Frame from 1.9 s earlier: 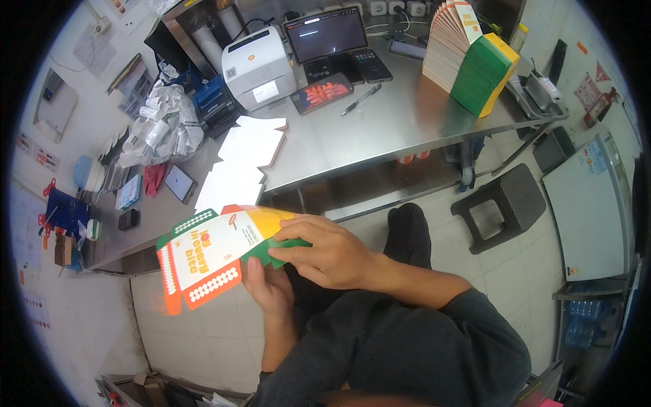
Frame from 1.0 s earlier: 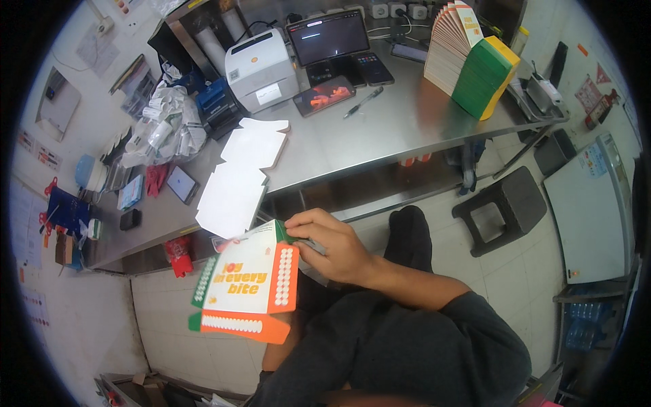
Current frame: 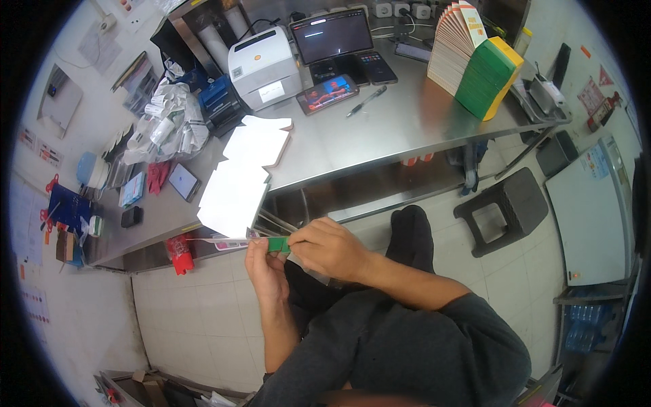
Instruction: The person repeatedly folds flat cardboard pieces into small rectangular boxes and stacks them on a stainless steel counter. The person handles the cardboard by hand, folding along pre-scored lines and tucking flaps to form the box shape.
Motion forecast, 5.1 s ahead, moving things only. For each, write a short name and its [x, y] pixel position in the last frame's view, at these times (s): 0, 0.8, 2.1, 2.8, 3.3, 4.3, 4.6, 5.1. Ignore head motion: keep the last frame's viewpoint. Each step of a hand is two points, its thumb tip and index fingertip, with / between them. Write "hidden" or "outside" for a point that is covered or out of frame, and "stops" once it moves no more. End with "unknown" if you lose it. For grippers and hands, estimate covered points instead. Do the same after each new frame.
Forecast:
printed green, yellow and orange cardboard box: [267, 245] [266, 252] [243, 250] [312, 227] [325, 237] [311, 221] [315, 234] [277, 226]
left hand: [258, 237]/[266, 239] [296, 242]/[284, 229] [291, 246]/[282, 237] [290, 235]/[298, 230] [325, 228]/[322, 228] [318, 225]/[312, 223] [307, 231]/[305, 225] [300, 237]/[294, 223]
right hand: [301, 255]/[299, 249] [302, 232]/[301, 228] [302, 267]/[288, 230] [326, 241]/[318, 232] [332, 226]/[330, 216] [324, 227]/[321, 221] [323, 227]/[319, 220] [321, 240]/[314, 234]

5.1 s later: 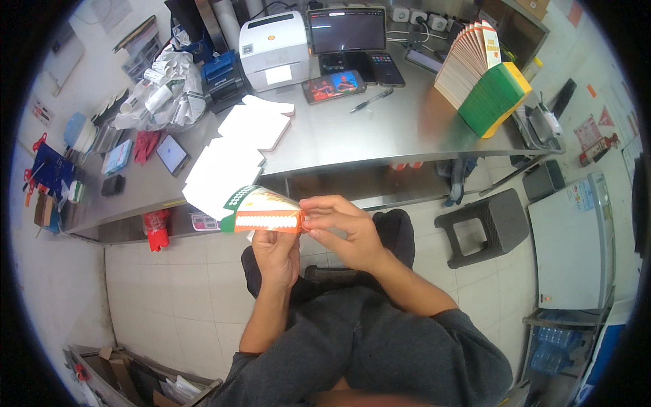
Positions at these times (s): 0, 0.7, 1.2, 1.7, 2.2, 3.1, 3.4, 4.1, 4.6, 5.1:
printed green, yellow and orange cardboard box: [269, 213] [289, 224] [313, 183] [286, 182] [294, 184] [250, 214] [249, 220] [247, 218] [245, 222] [256, 220]
left hand: [290, 226]/[285, 211] [322, 252]/[323, 244] [307, 252]/[311, 250] [282, 244]/[285, 243] [298, 247]/[297, 239] [297, 230]/[296, 227] [294, 228]/[294, 225] [292, 230]/[291, 226] [287, 235]/[288, 231] [291, 239]/[291, 230]
right hand: [312, 232]/[307, 225] [335, 236]/[334, 215] [370, 204]/[361, 199] [337, 216]/[329, 213] [335, 216]/[332, 215] [308, 230]/[307, 219] [307, 228]/[306, 224] [307, 229]/[304, 230] [304, 237]/[301, 232] [302, 240]/[303, 220]

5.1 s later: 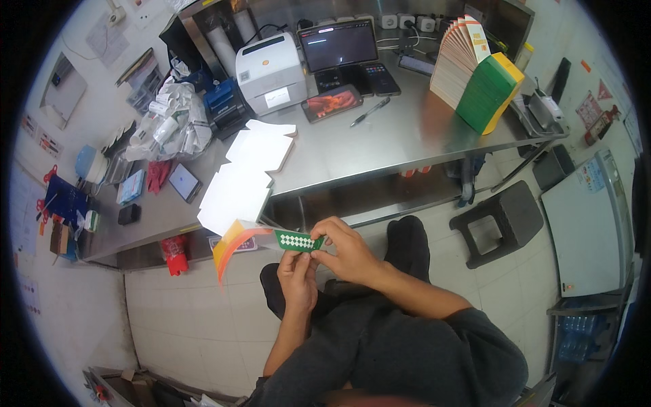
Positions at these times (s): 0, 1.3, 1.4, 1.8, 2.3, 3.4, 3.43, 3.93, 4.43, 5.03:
printed green, yellow and orange cardboard box: [270, 239] [292, 239] [288, 240] [311, 265] [320, 268] [302, 240] [304, 241] [306, 260] [318, 265] [317, 262]
left hand: [304, 254]/[304, 246] [320, 262]/[310, 247] [320, 256]/[308, 244] [311, 251]/[312, 246] [319, 255]/[321, 255] [325, 258]/[318, 243] [327, 259]/[321, 243] [287, 245]/[289, 238] [314, 247]/[312, 247] [311, 248]/[311, 245]
right hand: [315, 254]/[314, 236] [331, 235]/[327, 230] [328, 237]/[324, 232] [327, 252]/[325, 247] [326, 246]/[326, 246] [318, 256]/[309, 234] [317, 257]/[307, 234] [317, 256]/[310, 244] [321, 244]/[318, 235] [320, 241]/[317, 239]

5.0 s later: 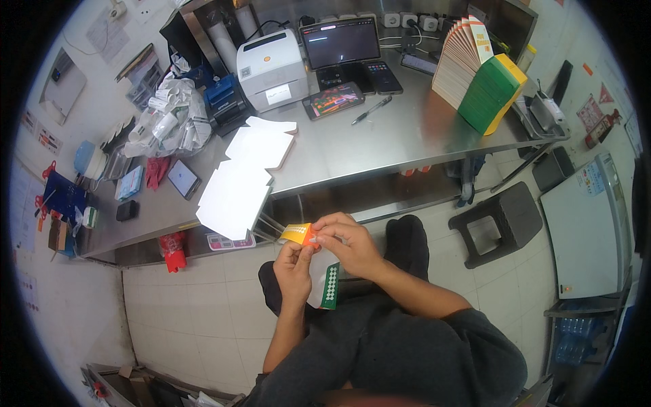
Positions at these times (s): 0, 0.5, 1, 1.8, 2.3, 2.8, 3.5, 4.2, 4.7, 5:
printed green, yellow and orange cardboard box: [316, 260] [299, 246] [311, 241] [324, 261] [325, 271] [332, 268] [308, 247] [327, 261] [380, 160] [418, 125]
left hand: [311, 246]/[310, 243] [297, 248]/[293, 241] [321, 255]/[313, 249] [283, 232]/[297, 220] [303, 233]/[311, 230] [314, 241]/[317, 231] [295, 251]/[307, 254] [315, 256]/[303, 246] [310, 252]/[309, 235] [307, 251]/[306, 237]
right hand: [320, 240]/[316, 237] [315, 250]/[314, 245] [328, 248]/[326, 230] [334, 221]/[321, 223] [323, 224]/[318, 235] [331, 220]/[333, 227] [326, 240]/[322, 230] [337, 227]/[326, 233] [393, 161]/[391, 153] [428, 106]/[426, 113]

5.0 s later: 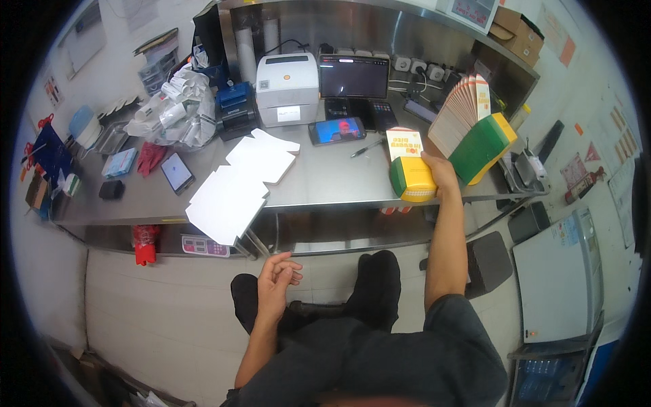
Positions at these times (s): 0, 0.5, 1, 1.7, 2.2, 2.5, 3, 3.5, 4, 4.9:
left hand: [289, 268]/[289, 255] [437, 358]/[456, 337] outside/[502, 400] [449, 403]/[457, 396] [365, 297]/[367, 294] [248, 232]/[240, 214] [239, 233]/[224, 213] [230, 221]/[227, 215] [243, 224]/[230, 213] [227, 216]/[224, 213]
right hand: [422, 151]/[419, 158] [403, 134]/[412, 125] [445, 116]/[448, 105] [587, 74]/[586, 68] [579, 200]/[563, 188] [334, 295]/[335, 289] [316, 286]/[317, 278] [336, 290]/[342, 286] stops

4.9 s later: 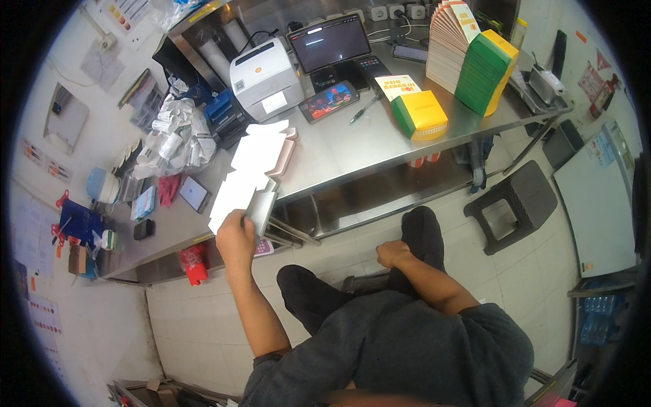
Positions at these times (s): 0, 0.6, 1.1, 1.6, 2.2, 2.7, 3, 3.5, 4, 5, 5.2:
printed green, yellow and orange cardboard box: [247, 174] [210, 165] [273, 179] [257, 169] [219, 222] [219, 222] [228, 198] [228, 197] [220, 211] [231, 196] [217, 220]
left hand: [248, 219]/[244, 217] [241, 234]/[239, 238] [307, 249]/[297, 243] [304, 249]/[290, 235] [283, 248]/[278, 239] [285, 251]/[282, 248] [289, 252]/[287, 248] [286, 250]/[285, 248] [284, 251]/[285, 248] [288, 251]/[287, 248] [291, 254]/[286, 245]
right hand: [383, 258]/[384, 255] [325, 236]/[317, 224] [298, 255]/[282, 224] [308, 218]/[296, 207] [302, 249]/[295, 237] [298, 242]/[293, 239] [297, 239]/[292, 238] [300, 240]/[296, 237] [300, 247]/[298, 240] [303, 245]/[302, 240] [301, 252]/[301, 247]

